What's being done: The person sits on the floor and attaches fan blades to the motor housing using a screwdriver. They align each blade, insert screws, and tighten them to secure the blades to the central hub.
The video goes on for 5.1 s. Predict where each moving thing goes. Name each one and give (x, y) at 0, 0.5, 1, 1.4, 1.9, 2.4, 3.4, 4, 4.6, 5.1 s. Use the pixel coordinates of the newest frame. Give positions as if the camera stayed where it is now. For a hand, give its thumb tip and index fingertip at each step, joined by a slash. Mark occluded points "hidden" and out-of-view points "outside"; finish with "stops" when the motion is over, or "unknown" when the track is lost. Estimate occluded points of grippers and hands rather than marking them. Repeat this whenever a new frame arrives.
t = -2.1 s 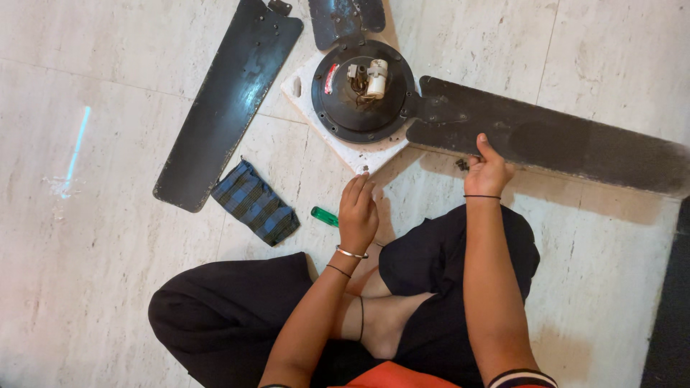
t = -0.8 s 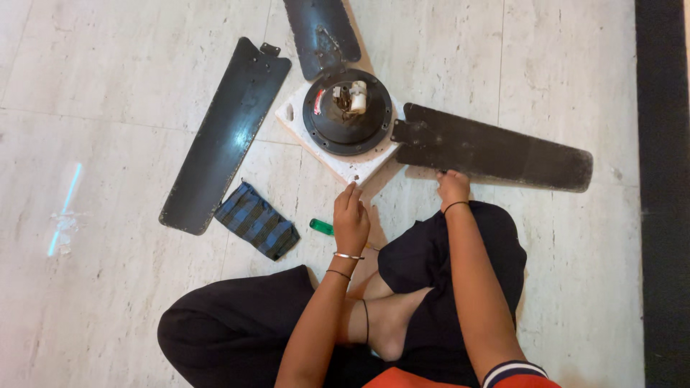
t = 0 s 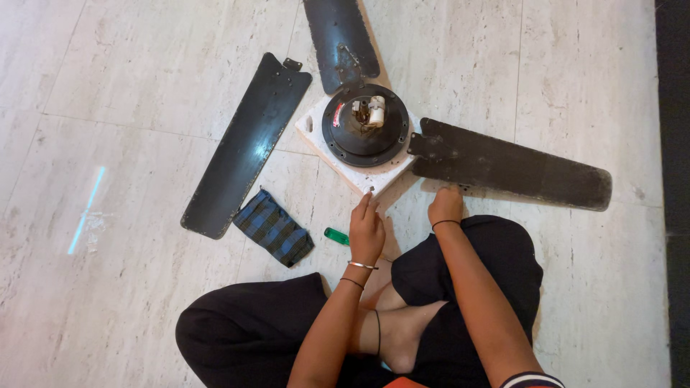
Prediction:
dark brown fan blade: (510, 165) (510, 165) (515, 166) (520, 166) (530, 176) (537, 179) (527, 170) (575, 151) (574, 146) (559, 149)
black fan motor with one attached blade: (365, 125) (365, 125) (365, 125) (365, 125) (365, 125) (363, 138) (369, 149) (362, 143) (358, 154) (353, 165)
white foam block: (359, 141) (359, 141) (359, 141) (359, 141) (359, 141) (360, 155) (368, 165) (353, 157) (350, 169) (345, 180)
left hand: (375, 217)/(378, 203) (378, 215)/(380, 202) (377, 215)/(378, 202) (379, 219)/(378, 206) (325, 172)/(317, 159) (317, 131)/(307, 119) (322, 163)/(307, 154) (436, 135)/(432, 116) (427, 146)/(418, 127) (421, 155)/(414, 139)
right hand: (441, 201)/(440, 195) (438, 191)/(433, 188) (469, 166)/(461, 181) (463, 164)/(465, 179) (466, 167)/(468, 172) (473, 174)/(475, 177) (468, 167)/(471, 172) (530, 158)/(531, 159) (524, 164)/(526, 166) (508, 166)/(511, 168)

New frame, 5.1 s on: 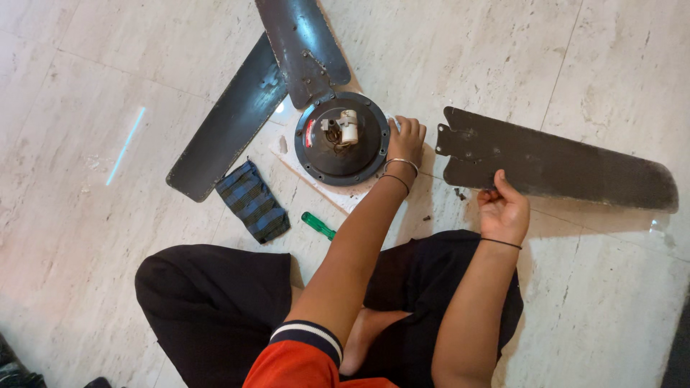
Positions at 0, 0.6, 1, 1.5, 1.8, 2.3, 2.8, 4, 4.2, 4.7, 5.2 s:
dark brown fan blade: (555, 164) (535, 153) (529, 160) (505, 151) (492, 149) (489, 148) (479, 157) (493, 151) stops
small metal screw: hidden hidden hidden hidden hidden hidden hidden (384, 149) (373, 152) (367, 152) (365, 152)
left hand: (419, 143)/(414, 124) (357, 246)/(347, 216) (381, 213)/(379, 202) (400, 179)/(405, 188) (402, 177)/(412, 188) (402, 175)/(410, 186) (408, 184)/(413, 182) (410, 186)/(414, 182) (412, 187)/(415, 183) (419, 193)/(423, 182) (422, 195)/(425, 190)
right hand: (502, 173)/(506, 176) (461, 164)/(462, 176) (443, 168)/(448, 183) (435, 168)/(442, 182) (431, 169)/(437, 182) (432, 171)/(438, 181) (499, 204)/(511, 195) (390, 152)/(386, 147) (381, 156)/(376, 147) (379, 153)/(372, 145) (378, 152)/(369, 146)

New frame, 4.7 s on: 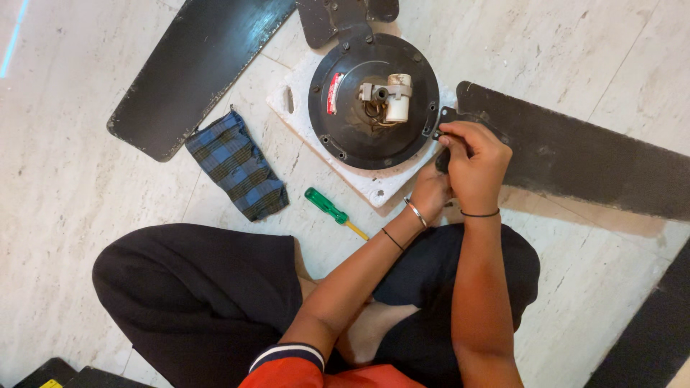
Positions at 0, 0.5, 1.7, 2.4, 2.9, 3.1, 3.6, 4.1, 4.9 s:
dark brown fan blade: (571, 152) (569, 150) (560, 146) (559, 139) (560, 139) (550, 143) (561, 146) (583, 198) (572, 213)
green and yellow screwdriver: (342, 218) (342, 218) (342, 218) (342, 218) (342, 218) (342, 218) (342, 218) (340, 224) (339, 258)
left hand: (460, 172)/(465, 158) (461, 174)/(464, 167) (460, 167)/(465, 165) (456, 163)/(466, 162) (451, 161)/(462, 157) (447, 159)/(459, 156) (447, 166)/(459, 165) (337, 236)/(352, 215) (337, 255)/(339, 248)
right hand: (452, 136)/(449, 125) (451, 135)/(444, 126) (445, 133)/(431, 122) (436, 133)/(431, 127) (439, 139)/(430, 126) (437, 141)/(429, 128) (443, 142)/(436, 129) (460, 150)/(454, 125) (378, 264)/(377, 233)

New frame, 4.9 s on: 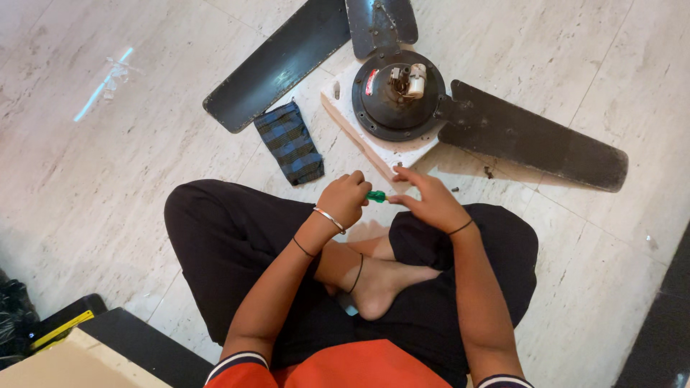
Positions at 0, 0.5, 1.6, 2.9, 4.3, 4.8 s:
dark brown fan blade: (530, 138) (530, 138) (521, 128) (534, 134) stops
green and yellow screwdriver: (367, 195) (487, 144) (506, 117) (499, 117) (469, 111) (469, 106)
left hand: (364, 201)/(366, 194) (402, 183)/(399, 168) (451, 146)/(460, 148) (455, 146)/(465, 155) (453, 148)/(464, 150) (454, 147)/(463, 149)
right hand: (397, 196)/(396, 171) (473, 145)/(483, 137) (508, 108)/(531, 101) (501, 109)/(520, 108) (457, 107)/(477, 102) (460, 101)/(468, 94)

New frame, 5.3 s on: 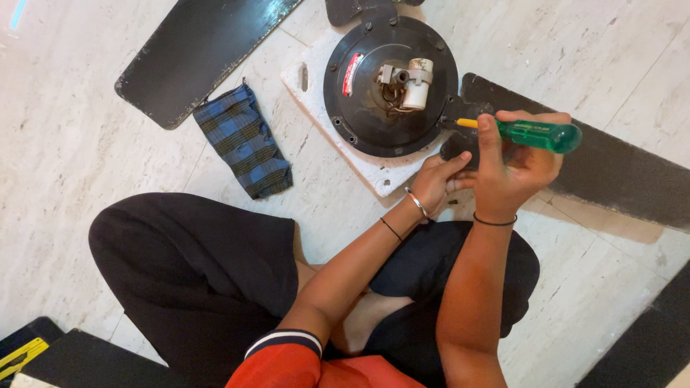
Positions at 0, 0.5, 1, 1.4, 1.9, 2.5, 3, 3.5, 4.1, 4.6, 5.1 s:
green and yellow screwdriver: (507, 129) (495, 133) (503, 135) (508, 133) (503, 130) (482, 80) outside outside outside outside (524, 122)
left hand: (464, 154)/(474, 158) (464, 155)/(475, 153) (465, 156)/(474, 155) (466, 156)/(479, 158) (464, 156)/(474, 156) (462, 154)/(472, 156) (465, 153)/(473, 157) (462, 151)/(461, 172) (473, 146)/(477, 162) (476, 142)/(478, 155) (473, 153)/(484, 156)
right hand: (481, 118)/(502, 119) (470, 137)/(483, 114) (465, 128)/(487, 119) (478, 137)/(506, 106) (471, 124)/(500, 117) (473, 124)/(500, 101) (498, 110)/(520, 98) (509, 109)/(530, 96) (515, 36)/(526, 8) (490, 7)/outside (498, 112)/(493, 99)

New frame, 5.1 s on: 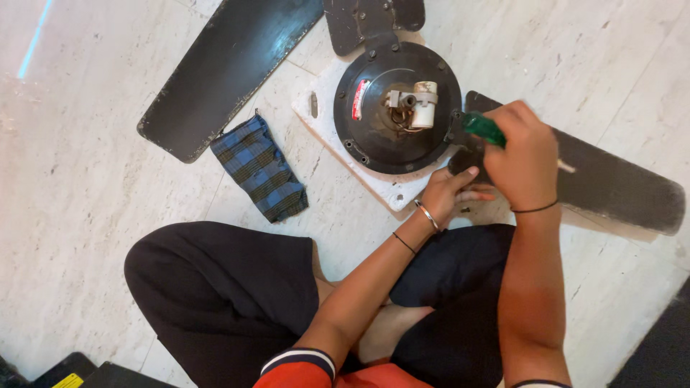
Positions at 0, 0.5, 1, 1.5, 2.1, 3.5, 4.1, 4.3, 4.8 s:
dark brown fan blade: (571, 167) (568, 169) (571, 158) (567, 152) (576, 175) (588, 172) (587, 166) (582, 163) (582, 163)
green and yellow screwdriver: (513, 141) (472, 164) (471, 175) (476, 180) (477, 186) (490, 184) (485, 179) (516, 169) (612, 173)
left hand: (473, 169)/(484, 171) (456, 170)/(468, 170) (460, 169)/(470, 170) (459, 169)/(469, 170) (432, 228)/(438, 216) (383, 205)/(390, 179) (385, 204)/(390, 173) (383, 203)/(387, 172) (461, 194)/(464, 176)
right hand: (491, 131)/(484, 119) (446, 139)/(457, 142) (454, 147)/(455, 143) (461, 159)/(453, 144) (454, 149)/(455, 139) (460, 138)/(466, 136) (462, 143)/(464, 137) (487, 125)/(496, 131) (601, 141)/(624, 107)

